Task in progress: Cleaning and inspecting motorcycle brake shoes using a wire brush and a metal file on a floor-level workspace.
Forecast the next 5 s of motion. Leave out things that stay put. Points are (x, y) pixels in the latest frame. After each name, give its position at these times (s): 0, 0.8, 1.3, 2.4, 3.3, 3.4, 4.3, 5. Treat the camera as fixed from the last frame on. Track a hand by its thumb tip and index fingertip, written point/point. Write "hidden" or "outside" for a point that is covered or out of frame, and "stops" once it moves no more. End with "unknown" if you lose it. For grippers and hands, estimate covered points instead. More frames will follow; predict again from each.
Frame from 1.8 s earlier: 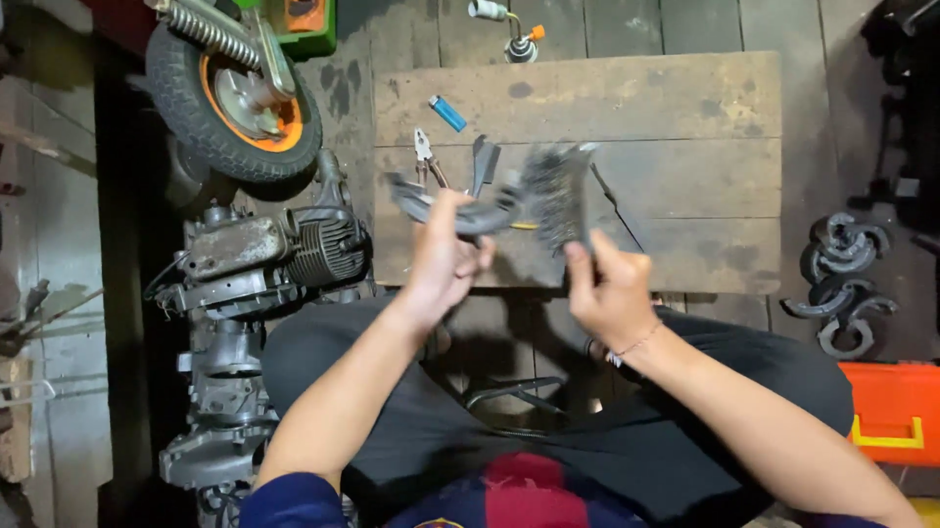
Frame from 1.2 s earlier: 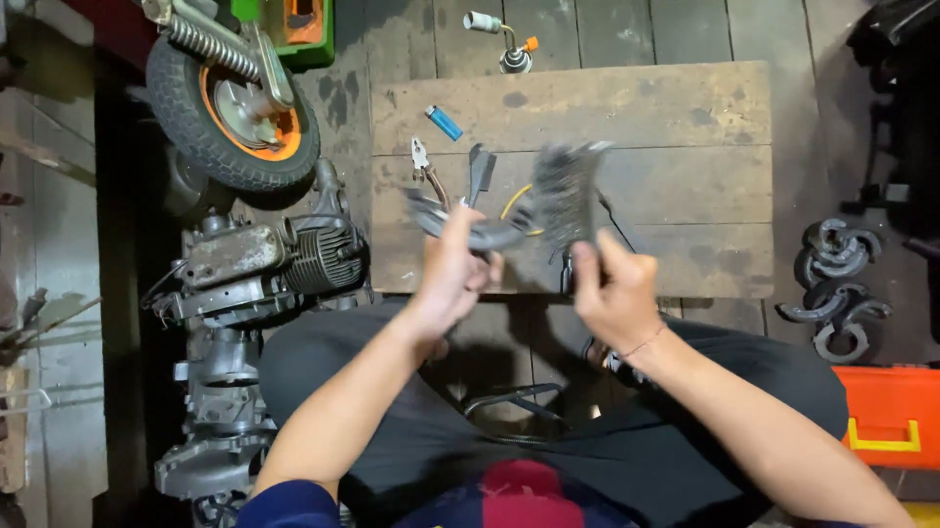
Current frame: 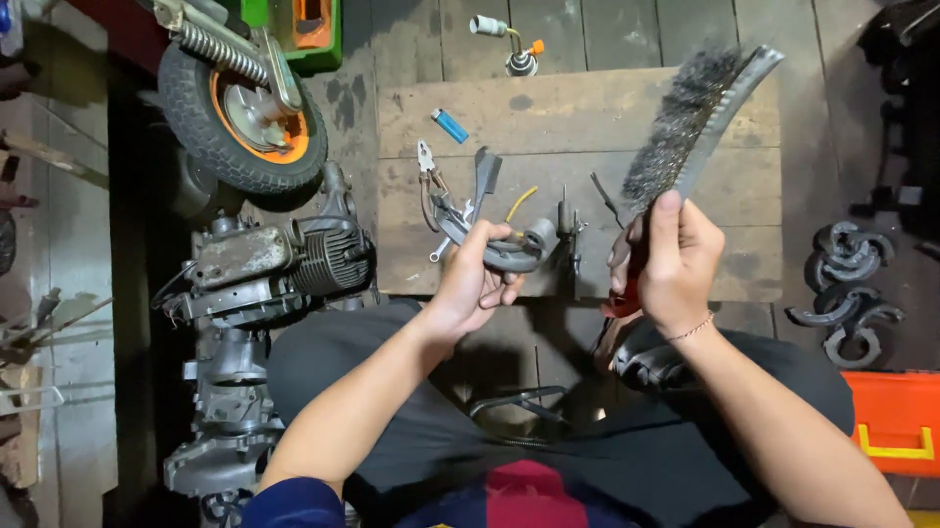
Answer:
curved gray metal brake shoe: (493, 254) (468, 227) (405, 212) (463, 223) (492, 249) (470, 235) (486, 251) (495, 252)
large wire brush with red handle: (681, 176) (587, 224) (557, 233) (564, 223) (598, 210) (560, 237) (573, 240) (603, 223)
left hand: (502, 221)/(509, 247) (469, 200)/(477, 216) (400, 181)/(423, 198) (470, 199)/(484, 226) (500, 215)/(508, 252) (479, 203)/(493, 236) (496, 221)/(509, 252) (502, 215)/(515, 258)
right hand: (679, 192)/(641, 241) (593, 232)/(599, 277) (572, 242)/(595, 271) (570, 242)/(571, 275) (590, 244)/(591, 285) (556, 260)/(566, 305) (569, 257)/(561, 304) (597, 247)/(591, 295)

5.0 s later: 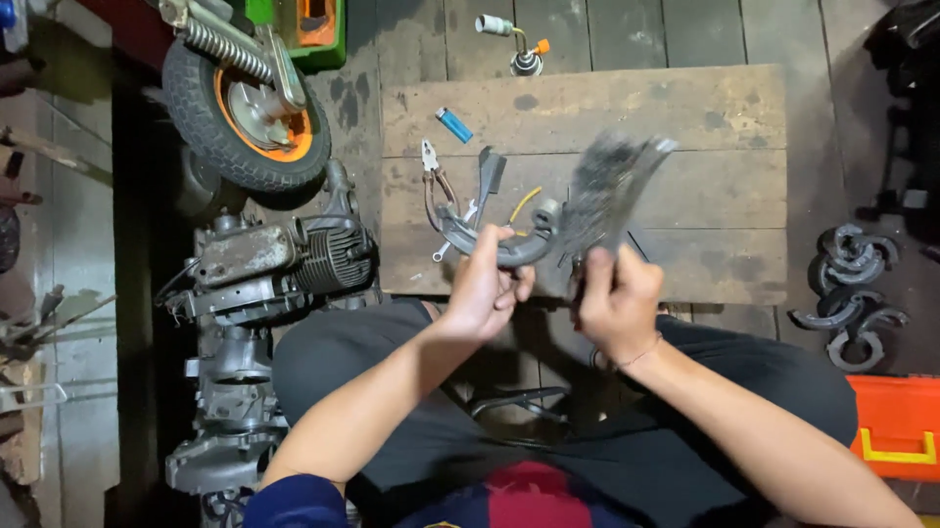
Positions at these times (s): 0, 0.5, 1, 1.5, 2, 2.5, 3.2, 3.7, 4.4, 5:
curved gray metal brake shoe: (499, 252) (511, 264) (493, 257) (496, 259) (499, 261) (488, 252) (498, 258) (506, 260) (501, 194) (510, 191)
large wire brush with red handle: (607, 223) (621, 225) (587, 238) (603, 233) (603, 226) (586, 238) (602, 239) (627, 229) (600, 203) (605, 201)
left hand: (506, 216)/(519, 258) (517, 230)/(529, 270) (504, 221)/(518, 265) (504, 229)/(516, 264) (506, 228)/(522, 267) (493, 218)/(508, 256) (508, 220)/(519, 263) (518, 218)/(530, 267) (515, 165)/(527, 201) (524, 147)/(538, 197)
right hand: (600, 247)/(595, 294) (614, 245)/(600, 289) (587, 261)/(590, 307) (593, 254)/(580, 300) (596, 246)/(585, 290) (584, 258)/(581, 310) (594, 257)/(592, 302) (615, 251)/(594, 299) (593, 220)/(591, 270) (604, 216)/(611, 266)

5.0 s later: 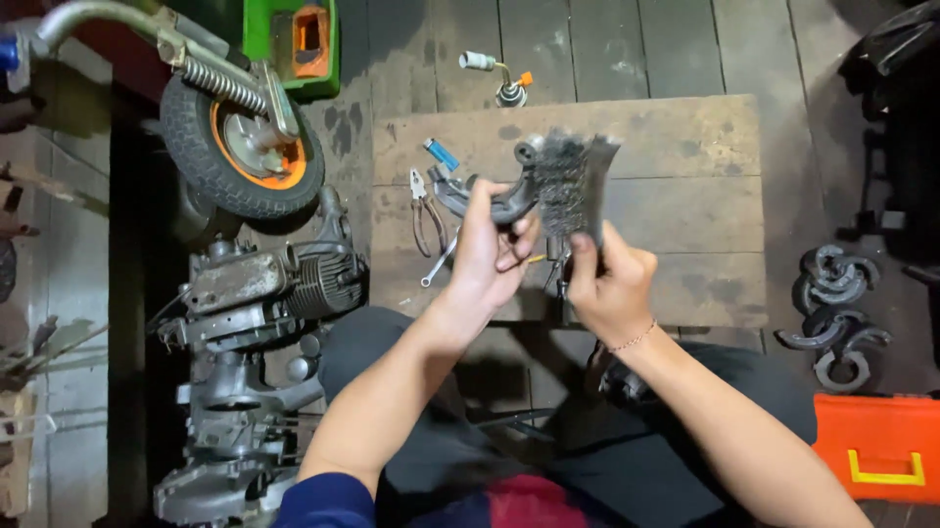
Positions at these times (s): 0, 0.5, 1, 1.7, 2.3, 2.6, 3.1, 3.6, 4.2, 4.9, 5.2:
curved gray metal brake shoe: (492, 205) (517, 206) (550, 204) (480, 164) (484, 188) (483, 194) (492, 190) (517, 216) (521, 241) (510, 263) (495, 247)
large wire brush with red handle: (580, 213) (701, 137) (697, 121) (618, 156) (579, 175) (586, 177) (629, 161) (746, 128) (688, 148) (639, 156) (630, 161)
left hand: (505, 164)/(518, 210) (504, 155)/(528, 223) (544, 166)/(543, 243) (468, 145)/(496, 161) (516, 179)/(523, 203) (522, 180)/(526, 212) (535, 178)/(544, 213) (517, 246)/(564, 211) (511, 273)/(560, 224) (507, 254)/(506, 208) (494, 230)/(492, 193)
right hand: (580, 226)/(588, 274) (688, 176)/(635, 217) (621, 177)/(638, 201) (658, 178)/(624, 232) (601, 212)/(596, 242) (596, 213)/(588, 251) (610, 203)/(608, 248) (726, 169)/(685, 213) (696, 172)/(665, 213) (681, 169)/(655, 211) (678, 172)/(652, 214)

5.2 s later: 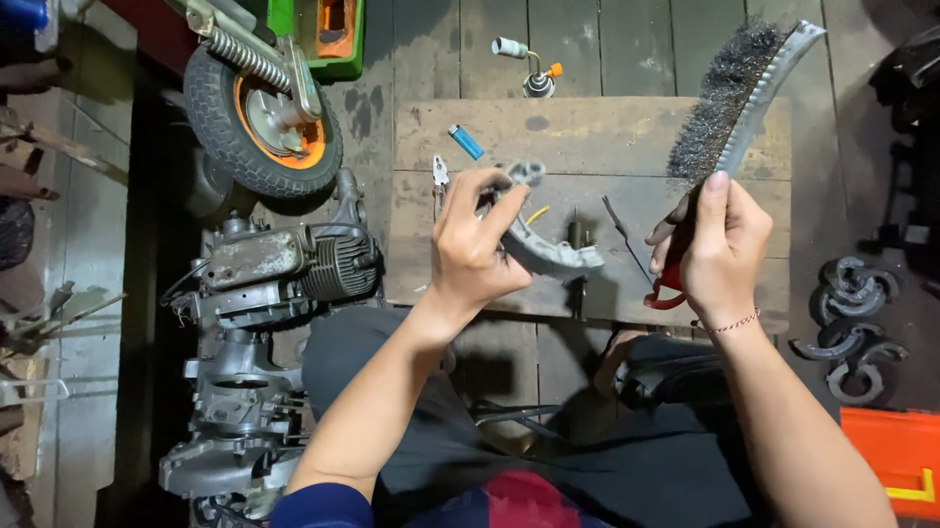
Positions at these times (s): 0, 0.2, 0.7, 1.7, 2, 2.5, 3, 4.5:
curved gray metal brake shoe: (523, 243) (522, 231) (547, 260) (510, 223) (501, 219) (511, 225) (492, 207) (542, 257)
large wire brush with red handle: (723, 158) (726, 160) (733, 163) (637, 197) (549, 259) (520, 285) (527, 240) (527, 240)
small thin dark-handled brush: hidden hidden hidden hidden hidden hidden (583, 267) (629, 229)
left hand: (522, 226)/(525, 187) (539, 216)/(549, 201) (565, 256)/(582, 239) (545, 207)/(544, 184) (531, 211)/(523, 164) (526, 237)/(514, 164) (514, 226)/(508, 203) (534, 199)/(552, 264)
right hand: (720, 176)/(687, 218) (718, 177)/(686, 220) (724, 182)/(678, 224) (648, 199)/(645, 241) (577, 270)/(591, 268) (535, 255)/(535, 257) (573, 270)/(581, 264) (643, 232)/(633, 221)

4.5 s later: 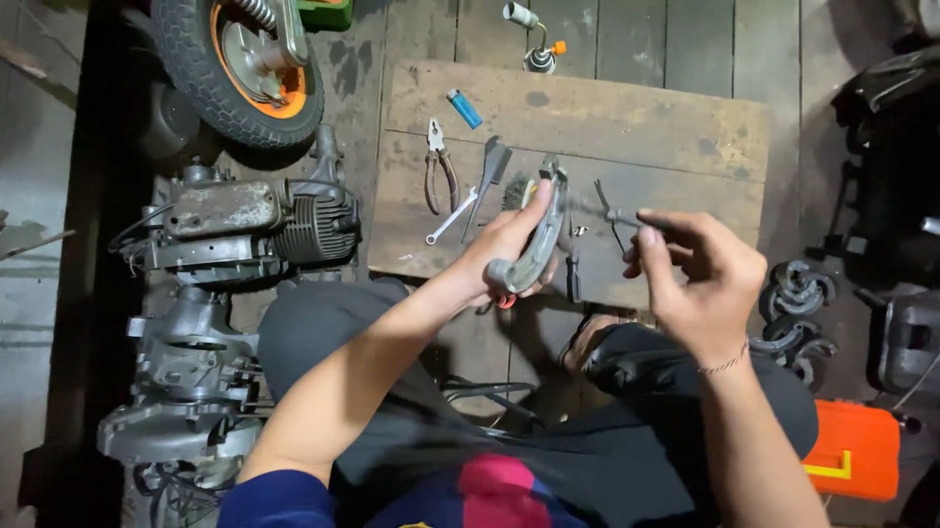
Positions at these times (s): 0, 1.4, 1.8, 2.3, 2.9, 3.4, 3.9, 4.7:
curved gray metal brake shoe: (540, 242) (543, 273) (548, 292) (540, 288) (545, 301) (579, 252) (529, 242) (526, 241)
small thin dark-handled brush: (634, 221) (602, 262) (623, 240) (612, 241) (648, 198) (648, 191) (641, 224) (575, 278)
left hand: (540, 181)/(549, 250) (561, 225)/(544, 292) (574, 254)/(546, 313) (572, 250)/(540, 315) (576, 253)/(550, 317) (517, 215)/(561, 183) (525, 190)/(522, 231) (531, 210)/(524, 267)
right hand: (648, 226)/(640, 213) (598, 251)/(589, 257) (623, 236)/(613, 237) (614, 242)/(606, 242) (644, 199)/(642, 177) (623, 198)/(640, 173) (643, 219)/(624, 209) (573, 280)/(548, 261)

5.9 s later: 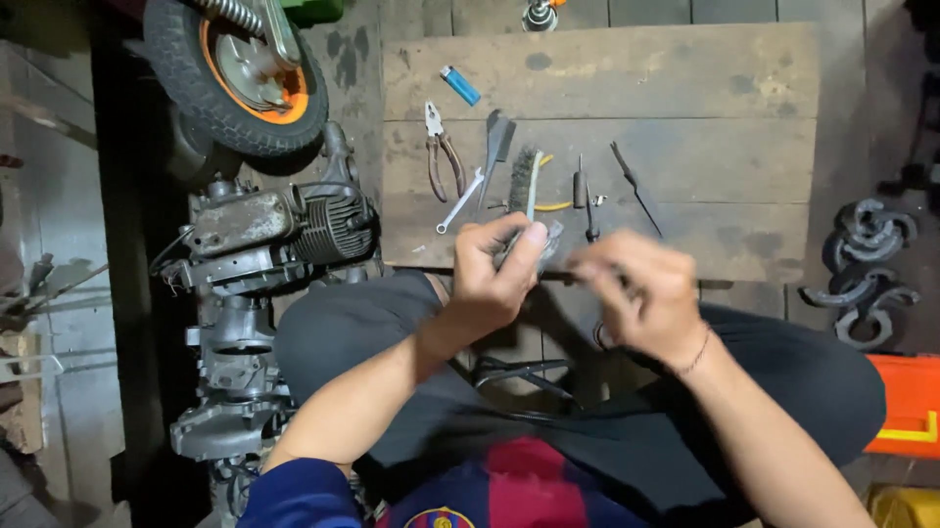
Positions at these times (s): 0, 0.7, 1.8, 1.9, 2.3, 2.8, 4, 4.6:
curved gray metal brake shoe: (524, 249) (520, 253) (519, 250) (517, 244) (518, 246) (516, 266) (514, 251) (505, 250)
small thin dark-handled brush: (602, 270) (595, 244) (591, 244) (561, 279) (574, 252) (615, 250) (661, 196) (596, 253)
left hand: (549, 240)/(549, 248) (545, 234)/(542, 263) (530, 229)/(523, 283) (514, 216)/(512, 271) (517, 217)/(512, 273) (492, 200)/(490, 256) (517, 258)/(520, 270) (512, 238)/(509, 287)
right hand: (582, 260)/(572, 266) (595, 242)/(581, 236) (595, 240)/(581, 238) (553, 280)/(538, 283) (584, 263)/(564, 257) (619, 240)/(603, 250) (671, 191)/(655, 187) (599, 243)/(579, 245)

